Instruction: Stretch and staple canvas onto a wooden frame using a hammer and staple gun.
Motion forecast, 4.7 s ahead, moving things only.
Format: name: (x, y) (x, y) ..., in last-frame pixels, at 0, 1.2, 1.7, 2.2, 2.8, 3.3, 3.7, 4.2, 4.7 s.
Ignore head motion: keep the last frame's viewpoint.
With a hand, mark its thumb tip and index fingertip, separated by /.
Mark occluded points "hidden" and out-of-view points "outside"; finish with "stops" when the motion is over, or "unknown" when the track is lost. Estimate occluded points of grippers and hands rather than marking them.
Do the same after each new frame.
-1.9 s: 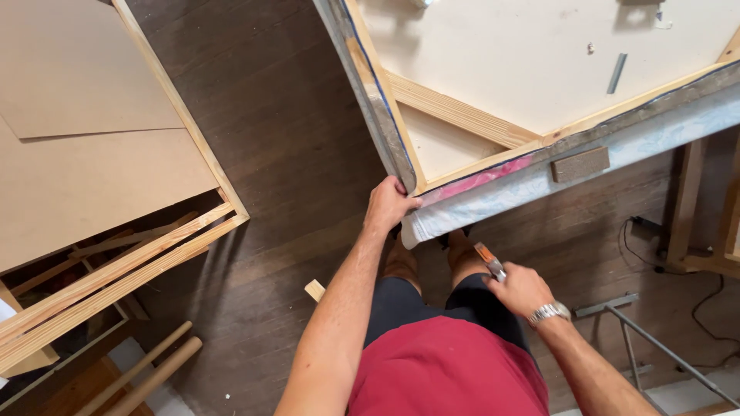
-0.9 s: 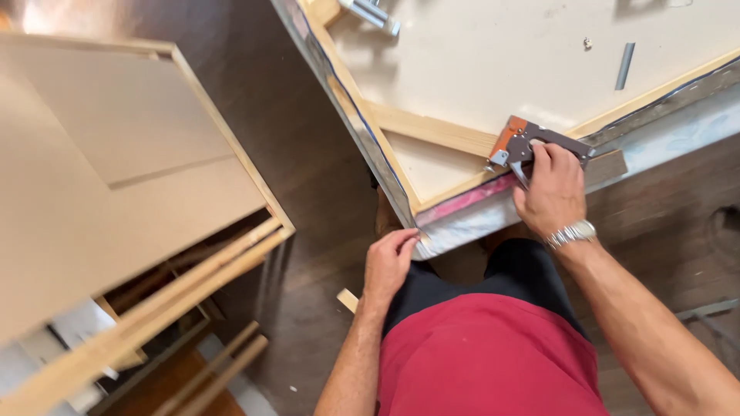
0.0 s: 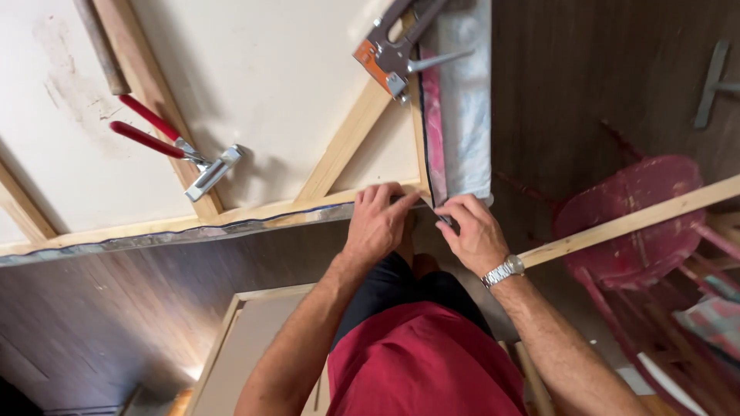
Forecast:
left hand: (405, 210)/(418, 194) (423, 198)/(424, 195) (421, 199)/(432, 198) (431, 203)/(431, 197) (429, 205)/(433, 198) (432, 200)/(429, 195) (433, 199)/(426, 194) (435, 201)/(414, 186) (428, 102)/(439, 103)
right hand: (439, 223)/(437, 211) (447, 203)/(452, 194) (452, 213)/(455, 202) (451, 203)/(458, 192) (445, 208)/(451, 195) (440, 198)/(450, 197) (442, 191)/(449, 197) (447, 196)/(461, 190) (441, 197)/(464, 182)

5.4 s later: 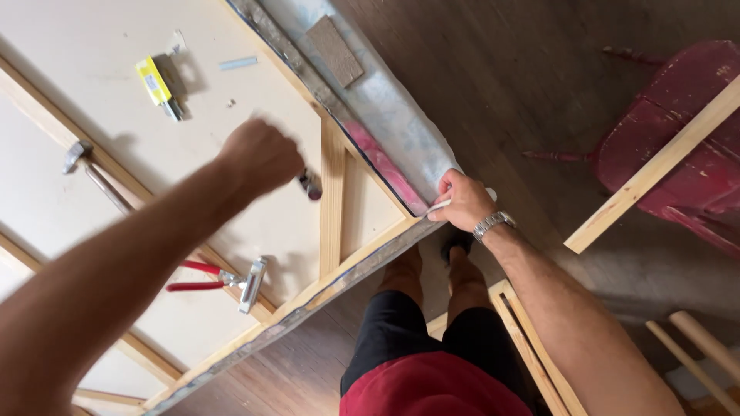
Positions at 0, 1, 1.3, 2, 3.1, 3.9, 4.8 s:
brown and orange staple gun: (308, 181) (422, 249) (423, 249) (425, 247) (427, 243) stops
left hand: (276, 165)/(271, 173) (439, 273)/(415, 243) (439, 270)/(413, 245) (437, 260)/(417, 247) (437, 259)/(417, 244) (443, 269)/(422, 241) (444, 260)/(423, 250)

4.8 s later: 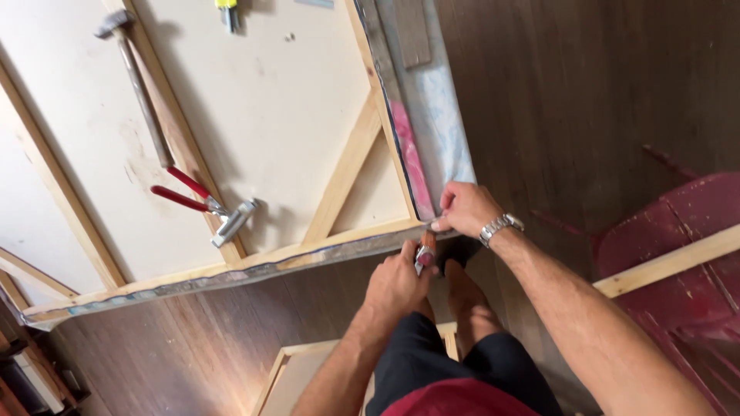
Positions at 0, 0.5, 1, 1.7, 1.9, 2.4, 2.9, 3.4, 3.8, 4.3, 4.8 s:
brown and orange staple gun: (424, 254) (427, 252) (397, 320) (343, 305) (292, 296) (227, 334) (212, 352) (137, 393) (154, 392) (140, 377) (133, 315)
metal spring pusher rod: hidden hidden hidden hidden hidden hidden hidden outside (282, 269) (282, 217) (240, 212)
left hand: (434, 272)/(417, 256) (435, 271)/(418, 255) (395, 325)/(397, 333) (299, 356)/(321, 300) (222, 324)/(261, 250) (162, 346)/(215, 278) (151, 366)/(196, 326) outside/(134, 385) (105, 407)/(149, 387) (90, 392)/(135, 374) (81, 334)/(132, 299)
right hand: (435, 229)/(442, 211) (436, 230)/(441, 212) (432, 231)/(444, 213) (402, 324)/(403, 304) (370, 331)/(379, 305) (293, 389)/(309, 352) (305, 391)/(317, 372) (533, 290)/(494, 277) (369, 202)/(369, 186) (355, 166)/(355, 149) (336, 169)/(345, 157)

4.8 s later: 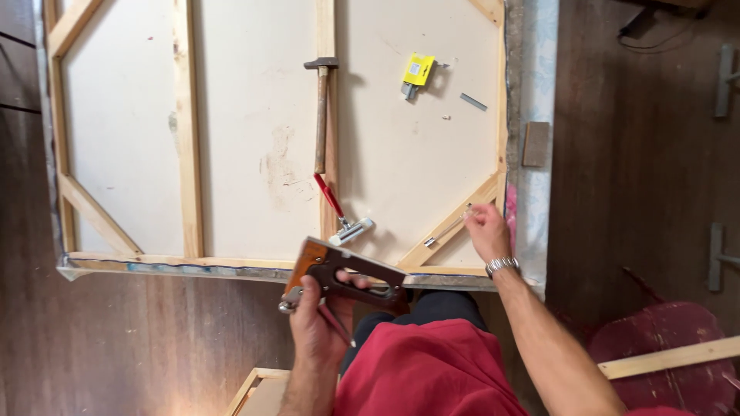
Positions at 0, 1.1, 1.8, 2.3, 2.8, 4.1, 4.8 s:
brown and orange staple gun: (341, 277) (398, 259) (401, 286) (390, 319) (407, 260) (424, 293) (428, 293)
left hand: (306, 280)/(336, 265) (423, 258)/(402, 219) (394, 273)/(392, 248) (378, 304)/(384, 285) (388, 244)/(405, 249) (418, 317)/(432, 271) (431, 310)/(438, 277)
right hand: (466, 215)/(470, 209) (429, 202)/(424, 212) (408, 265)/(406, 269) (442, 299)/(445, 312) (420, 217)/(413, 221) (438, 247)/(424, 229) (436, 249)/(429, 232)

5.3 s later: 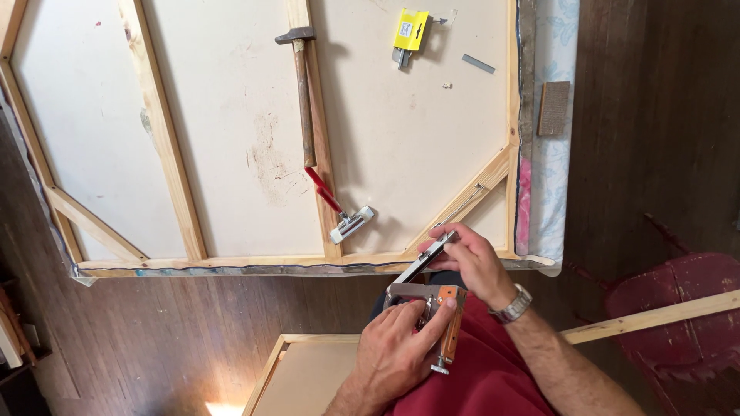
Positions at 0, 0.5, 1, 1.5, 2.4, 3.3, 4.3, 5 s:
brown and orange staple gun: (437, 307) (438, 342) (468, 353) (462, 349) (448, 341) (357, 311) (342, 301) (304, 339)
long strip of staples: (478, 64) (478, 64) (478, 64) (478, 64) (478, 64) (474, 58) (413, 292) (398, 373)
short piece of staples: hidden (495, 239) hidden hidden hidden hidden hidden (634, 326)
left hand: (445, 327)/(452, 302) (427, 360)/(447, 327) (465, 366)/(485, 332) unknown
right hand: (447, 248)/(431, 238) (501, 240)/(481, 234) (572, 330)/(569, 332) (615, 296)/(616, 291) (557, 268)/(555, 263) (489, 68)/(488, 55) (419, 299)/(416, 281) (401, 368)/(390, 341)

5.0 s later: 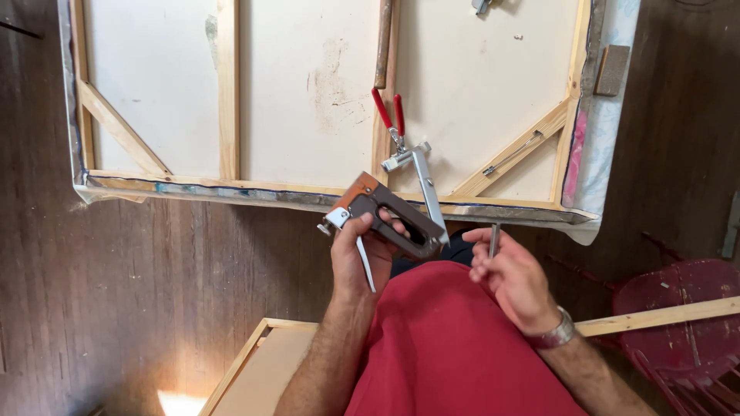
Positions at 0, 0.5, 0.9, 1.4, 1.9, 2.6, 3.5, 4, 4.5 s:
brown and orange staple gun: (384, 217) (385, 257) (378, 265) (395, 255) (421, 276) (386, 225) (404, 243) stops
long strip of staples: (494, 242) (438, 262) (446, 263) (459, 261) (472, 255) (489, 250) (484, 263) (473, 267) (470, 265)
left hand: (373, 219)/(376, 211) (381, 280)/(389, 222) (373, 299)/(391, 224) (394, 285)/(402, 209) (431, 306)/(434, 233) (357, 215)/(365, 190) (371, 228)/(382, 207) stops
right hand: (480, 258)/(468, 234) (426, 258)/(413, 244) (434, 260)/(428, 254) (428, 271)/(437, 247) (434, 270)/(438, 239) (482, 258)/(485, 247) (478, 269)/(479, 266) (472, 275)/(474, 270) (466, 273)/(469, 265)

